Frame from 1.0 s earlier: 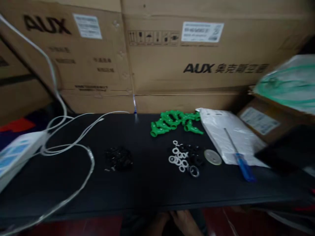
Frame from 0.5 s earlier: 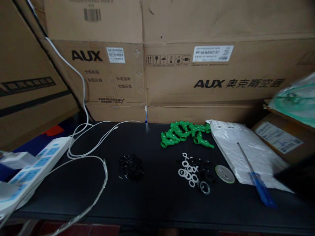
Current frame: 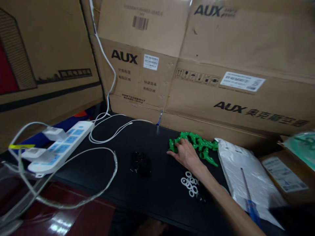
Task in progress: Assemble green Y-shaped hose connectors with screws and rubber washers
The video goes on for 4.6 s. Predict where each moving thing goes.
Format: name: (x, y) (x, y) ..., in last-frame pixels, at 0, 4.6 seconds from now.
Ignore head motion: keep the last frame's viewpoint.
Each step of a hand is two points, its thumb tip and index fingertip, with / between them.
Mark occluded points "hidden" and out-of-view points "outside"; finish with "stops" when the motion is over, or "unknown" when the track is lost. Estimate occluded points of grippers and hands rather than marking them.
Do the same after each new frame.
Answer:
green Y-shaped hose connector: (173, 145) (166, 190)
left hand: (173, 227)/(172, 217) (136, 185)/(132, 180)
right hand: (169, 151)/(175, 149) outside

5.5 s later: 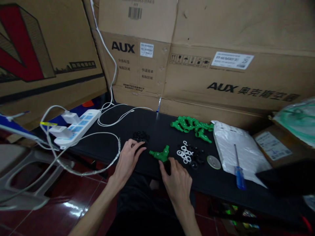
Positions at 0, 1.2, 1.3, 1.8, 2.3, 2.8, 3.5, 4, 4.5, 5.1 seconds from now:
small black valve knob: hidden (155, 145) (155, 144) (159, 147) (159, 146) (159, 147) (160, 147) (160, 149) (158, 147) (156, 149)
left hand: (144, 148)/(146, 142) (156, 148)/(154, 142) (156, 147)/(155, 142) (157, 150)/(158, 144) (156, 149)/(158, 145) (157, 150)/(157, 147) (156, 150)/(159, 146) (157, 151)/(160, 148) (154, 147)/(158, 145) (154, 149)/(159, 146)
right hand: (162, 162)/(168, 161) (204, 150)/(200, 150) (206, 150)/(203, 150) (163, 153)/(159, 146) (159, 149)/(159, 145) (160, 151)/(159, 146) (162, 144)/(160, 147) (159, 150)/(159, 148) (161, 151)/(158, 148) (160, 155)/(156, 152)

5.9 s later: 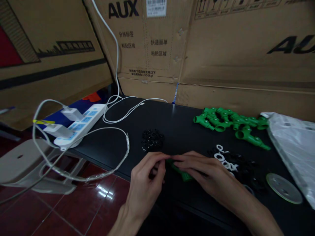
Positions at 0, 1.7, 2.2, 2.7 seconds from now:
small black valve knob: (169, 161) (174, 161) stops
left hand: (162, 162)/(170, 158) (173, 158)/(176, 157) (172, 159)/(178, 155) (172, 162)/(181, 155)

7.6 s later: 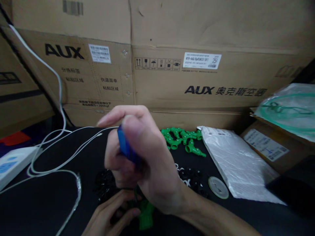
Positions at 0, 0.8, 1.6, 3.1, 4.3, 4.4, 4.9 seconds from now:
blue-handled screwdriver: (129, 154) (128, 169) (128, 161) hidden (109, 187) hidden hidden
right hand: (119, 124)/(107, 128) (108, 127)/(110, 129) unknown

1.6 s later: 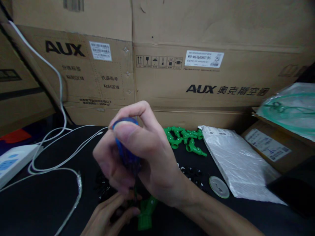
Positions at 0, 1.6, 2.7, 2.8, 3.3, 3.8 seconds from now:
green Y-shaped hose connector: (146, 214) (146, 211) (142, 220) (142, 220) (139, 220) (141, 217)
left hand: (136, 207)/(140, 204) (137, 207)/(140, 202) (139, 209)/(145, 198) stops

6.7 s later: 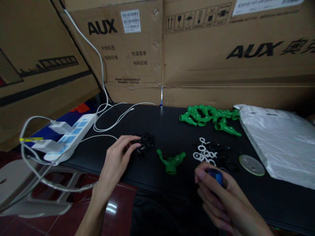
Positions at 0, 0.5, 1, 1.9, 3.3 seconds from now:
blue-handled screwdriver: (216, 178) (200, 173) (209, 178) (200, 175) (195, 171)
small black valve knob: (139, 141) (163, 153) (167, 156) (182, 158) (176, 160)
left hand: (140, 144)/(142, 140) (162, 152)/(164, 148) (169, 159)/(170, 153) (181, 163)/(180, 156) (176, 162)/(174, 161)
right hand: (195, 167)/(196, 183) (177, 159)/(178, 169) (183, 162)/(182, 165) (180, 158)/(181, 153) (175, 156)/(176, 158)

